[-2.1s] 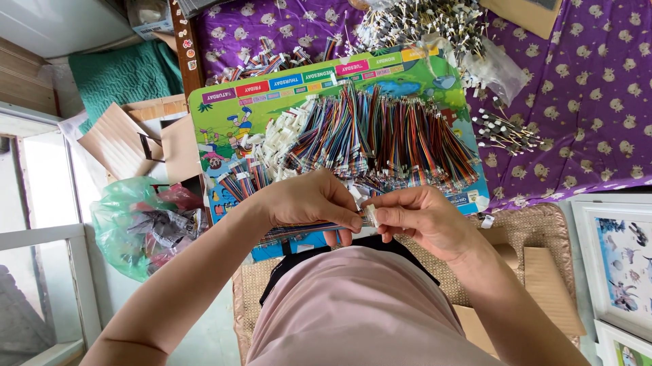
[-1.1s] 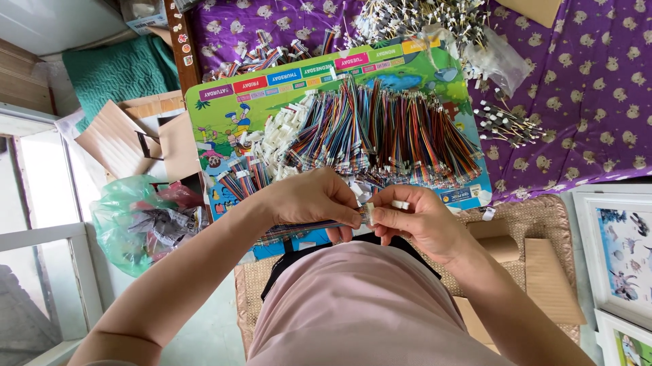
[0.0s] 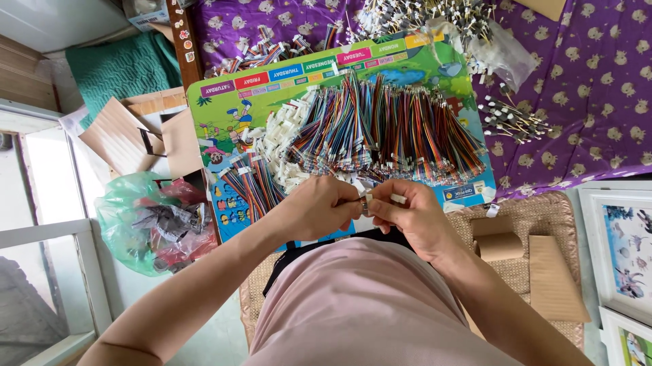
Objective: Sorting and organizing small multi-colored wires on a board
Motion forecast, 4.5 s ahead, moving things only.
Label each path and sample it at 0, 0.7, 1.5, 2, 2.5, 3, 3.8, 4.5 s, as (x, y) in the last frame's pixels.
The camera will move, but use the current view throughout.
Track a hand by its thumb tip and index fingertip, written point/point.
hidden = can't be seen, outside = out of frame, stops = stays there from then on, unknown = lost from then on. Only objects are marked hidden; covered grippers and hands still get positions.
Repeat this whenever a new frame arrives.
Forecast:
multicolored ribbon cable: hidden hidden (411, 131) (375, 141) (387, 183) (353, 149) (337, 179) (337, 226)
small white plastic connector: (398, 198) (393, 202) (414, 154) (410, 212) hidden hidden hidden hidden
left hand: (360, 207)/(357, 220) (358, 208)/(346, 221) (292, 167)/(292, 159) (395, 179)/(387, 190) (364, 150)/(391, 152) (381, 207)/(398, 196) (334, 128)/(348, 127) (382, 204)/(376, 218)
right hand: (368, 205)/(368, 202) (366, 207)/(364, 202) (424, 147)/(417, 157) (404, 196)/(396, 210) (405, 231)/(402, 242) (375, 210)/(381, 224) (350, 232)/(370, 252) (379, 167)/(377, 184)

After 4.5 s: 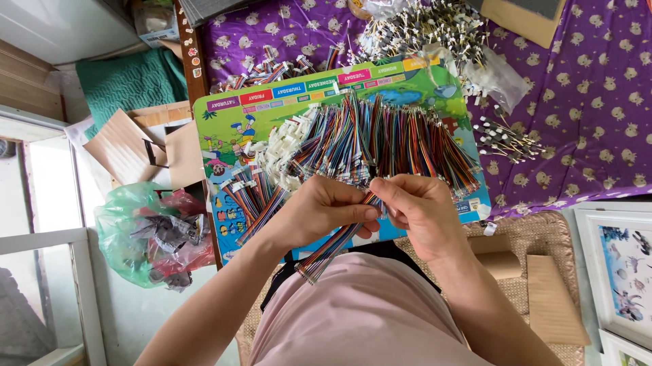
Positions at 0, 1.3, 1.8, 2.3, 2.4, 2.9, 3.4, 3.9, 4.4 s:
multicolored ribbon cable: (337, 238) (335, 228) (329, 229) (325, 239) (328, 239) (330, 247) (331, 228) (334, 230) (321, 234)
small white plastic connector: hidden hidden hidden hidden hidden hidden (390, 206) (383, 208) (377, 210)
left hand: (380, 217)/(374, 231) (369, 205)/(365, 209) (369, 204)/(366, 209) (370, 209)/(366, 214) (372, 211)/(368, 216) (378, 215)/(373, 224) (369, 197)/(371, 207) (370, 206)/(371, 219) (361, 206)/(362, 219)
right hand: (378, 182)/(376, 198) (382, 178)/(379, 203) (376, 177)/(376, 210) (374, 185)/(370, 203) (371, 179)/(367, 201) (374, 185)/(367, 205) (396, 188)/(364, 172) (371, 190)/(362, 196) (386, 210)/(376, 170)

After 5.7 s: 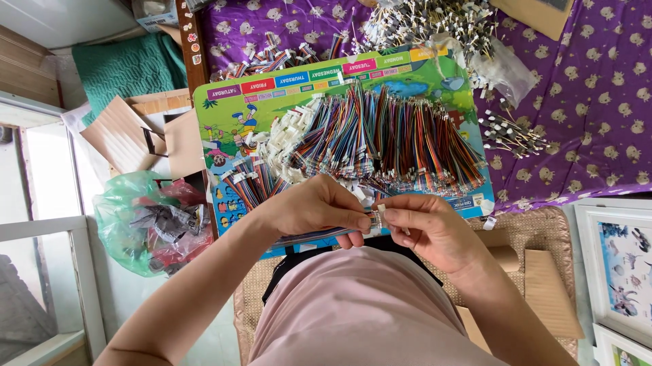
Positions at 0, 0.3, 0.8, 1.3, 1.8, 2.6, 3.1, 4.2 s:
multicolored ribbon cable: (316, 235) (315, 233) (311, 235) (318, 233) (359, 211) hidden hidden hidden
multicolored ribbon cable: hidden hidden hidden hidden hidden hidden (411, 137) (363, 168)
left hand: (371, 228)/(371, 229) (373, 231)/(371, 232) (368, 230)/(368, 230) (369, 227)/(369, 233) (366, 209)/(361, 222) (255, 182)/(251, 178) (354, 179)/(363, 177) (381, 180)/(387, 187)
right hand: (390, 216)/(378, 205) (389, 221)/(378, 207) (385, 221)/(374, 210) (372, 221)/(370, 213) (372, 213)/(371, 206) (418, 174)/(434, 171) (437, 178)/(434, 181) (380, 226)/(382, 227)

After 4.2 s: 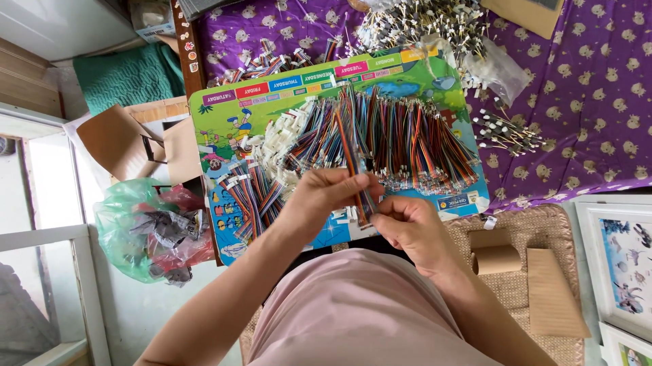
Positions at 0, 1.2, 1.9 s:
multicolored ribbon cable: (352, 168) (338, 226) (331, 217)
left hand: (369, 178)/(376, 186) (376, 200)/(374, 211) (365, 190)/(367, 199)
right hand: (371, 224)/(373, 226) (375, 178)/(368, 182) (388, 170)/(374, 160)

